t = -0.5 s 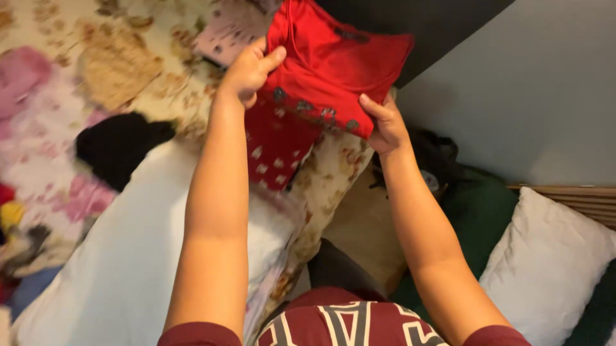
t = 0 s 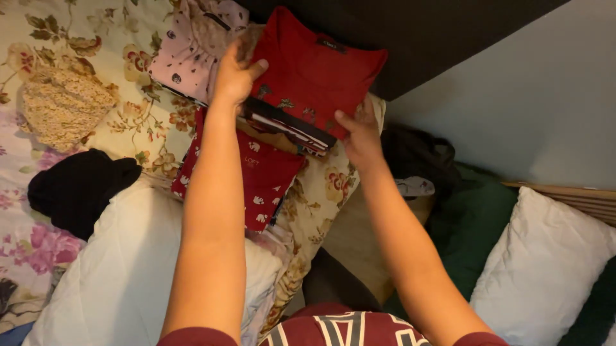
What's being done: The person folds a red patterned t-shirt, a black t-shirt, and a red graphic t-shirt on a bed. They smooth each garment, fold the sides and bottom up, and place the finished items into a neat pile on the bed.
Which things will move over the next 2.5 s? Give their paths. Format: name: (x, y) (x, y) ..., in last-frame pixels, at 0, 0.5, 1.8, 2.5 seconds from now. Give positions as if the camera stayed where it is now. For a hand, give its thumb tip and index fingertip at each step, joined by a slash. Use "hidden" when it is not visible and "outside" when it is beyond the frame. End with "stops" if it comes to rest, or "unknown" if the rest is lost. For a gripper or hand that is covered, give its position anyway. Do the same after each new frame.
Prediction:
red graphic t-shirt: (313, 77) (303, 62) stops
left hand: (263, 69)/(242, 41) (302, 100)/(299, 74) outside outside
right hand: (340, 114)/(356, 87) (302, 123)/(310, 92) (118, 320)/(97, 307) (151, 328)/(113, 322)

